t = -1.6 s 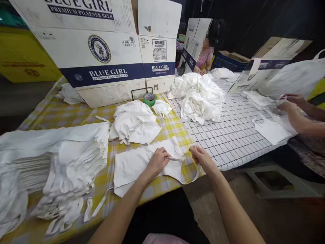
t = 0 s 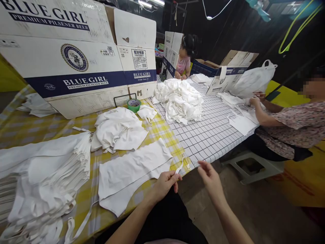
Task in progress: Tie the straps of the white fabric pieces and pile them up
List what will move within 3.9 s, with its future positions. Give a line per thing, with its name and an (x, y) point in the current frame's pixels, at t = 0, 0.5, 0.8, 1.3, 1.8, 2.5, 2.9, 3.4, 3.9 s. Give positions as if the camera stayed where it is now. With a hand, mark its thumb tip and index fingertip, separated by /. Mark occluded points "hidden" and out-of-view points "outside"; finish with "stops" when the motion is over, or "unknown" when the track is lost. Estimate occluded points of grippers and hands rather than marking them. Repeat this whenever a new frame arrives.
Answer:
left hand: (179, 173)/(182, 180) (180, 178)/(182, 187) (180, 181)/(183, 190) (179, 183)/(180, 175) (158, 164)/(160, 165) stops
right hand: (198, 168)/(199, 160) (190, 160)/(186, 158) (197, 157)/(191, 154) (193, 156)/(192, 153) (181, 157)/(178, 154) (162, 159)/(162, 162) (164, 161)/(162, 163) (165, 160)/(160, 161) (163, 159)/(159, 161)

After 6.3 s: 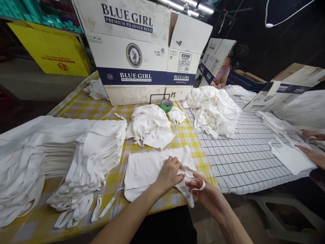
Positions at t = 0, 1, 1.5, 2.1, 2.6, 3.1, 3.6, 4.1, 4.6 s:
white camisole with straps: (153, 171) (159, 170) (161, 169) (160, 167) (163, 189) (168, 200) (161, 173) (164, 173) (166, 157)
left hand: (183, 176)/(183, 170) (132, 168)/(121, 170) (133, 156)/(128, 160) (139, 151)/(137, 150) (128, 185)/(122, 165) (121, 165)/(122, 163) (138, 155)/(137, 156) (136, 154)/(134, 159) (140, 144)/(139, 143)
right hand: (200, 181)/(194, 174) (189, 149)/(190, 150) (194, 150)/(194, 152) (188, 149)/(190, 148) (221, 174)/(212, 166) (237, 168)/(229, 160) (166, 142)/(163, 142) (179, 143)/(179, 136) (191, 142)/(190, 141)

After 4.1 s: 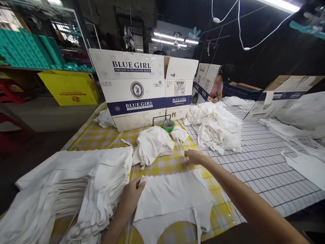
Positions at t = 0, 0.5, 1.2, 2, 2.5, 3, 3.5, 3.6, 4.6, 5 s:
white camisole with straps: (174, 200) (174, 181) (175, 190) (174, 209) (173, 204) (171, 199) (171, 194) (172, 193) (174, 186) (174, 187)
left hand: (144, 180)/(142, 186) (147, 169)/(146, 168) outside (147, 235)/(153, 212) (160, 214)/(165, 198) (173, 235)/(179, 206) (173, 219)/(174, 220) (172, 219)/(171, 224) (164, 199)/(167, 200) (166, 196)/(167, 198)
right hand: (185, 163)/(185, 156) (198, 162)/(196, 160) outside outside outside (172, 227)/outside (177, 222)/outside (173, 224)/(170, 223) (172, 194)/(172, 198) (168, 191)/(167, 195)

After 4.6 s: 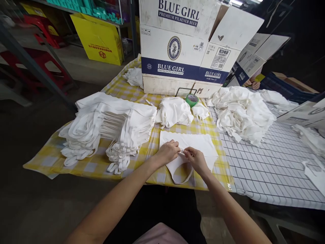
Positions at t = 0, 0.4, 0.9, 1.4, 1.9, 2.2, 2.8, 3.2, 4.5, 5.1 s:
white camisole with straps: (188, 146) (188, 147) (188, 147) (187, 147) (188, 146) (189, 147) (191, 148) (192, 149) (223, 196) (187, 152)
left hand: (177, 152)/(179, 154) (179, 151)/(179, 153) (179, 150)/(179, 152) (178, 151)/(179, 153) (178, 151)/(179, 153) (180, 151)/(180, 152) (174, 154)/(179, 151) (166, 137)/(160, 135) (163, 149)/(162, 143) (164, 133)/(166, 122)
right hand: (185, 151)/(183, 154) (182, 148)/(180, 151) (182, 148)/(182, 151) (185, 151)/(183, 155) (186, 152)/(183, 155) (187, 152)/(185, 157) (188, 183)/(188, 171) (174, 225)/(178, 196) (308, 178)/(292, 163) (215, 142)/(214, 136)

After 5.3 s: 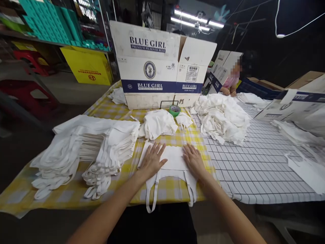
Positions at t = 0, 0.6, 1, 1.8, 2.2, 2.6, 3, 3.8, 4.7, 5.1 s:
white camisole with straps: (173, 161) (174, 162) (171, 164) (168, 173) (168, 169) (167, 169) (167, 170) (168, 161) (180, 145) hidden
left hand: (165, 159)/(165, 145) (175, 167)/(180, 154) (191, 174)/(196, 163) (154, 166)/(157, 154) unknown
right hand: (187, 154)/(186, 146) (206, 177)/(205, 171) (191, 211)/(191, 209) (153, 216)/(153, 212) (154, 216)/(154, 213) (156, 219)/(155, 224) (146, 226)/(144, 226) (193, 151)/(197, 153) (214, 130)/(216, 134) (244, 71)/(243, 81)

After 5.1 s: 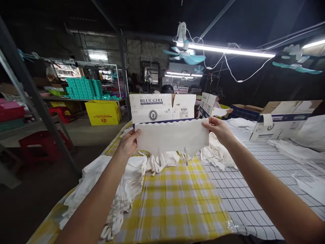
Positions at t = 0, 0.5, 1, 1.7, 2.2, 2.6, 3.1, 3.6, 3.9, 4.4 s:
white camisole with straps: (172, 138) (106, 142) (95, 157) (119, 159) stops
white camisole with straps: hidden hidden (164, 156) (164, 156) (163, 153) (163, 155) (163, 154) (187, 153) (199, 158) (188, 161)
left hand: (141, 131)/(141, 129) (79, 130)/(80, 128) (73, 150)/(73, 151) (104, 155)/(103, 152) (125, 158)/(123, 148) (154, 152)/(152, 150) (167, 140)/(167, 143) (174, 158)/(172, 158) (164, 152)/(164, 156) (190, 172)/(189, 164)
right hand: (204, 123)/(207, 126) (164, 122)/(172, 127) (139, 147)/(142, 152) (144, 155)/(142, 153) (156, 156)/(157, 154) (162, 169)/(161, 167) (174, 147)/(173, 141) (188, 121)/(190, 126) (205, 128)/(204, 135) (190, 137)/(186, 142)

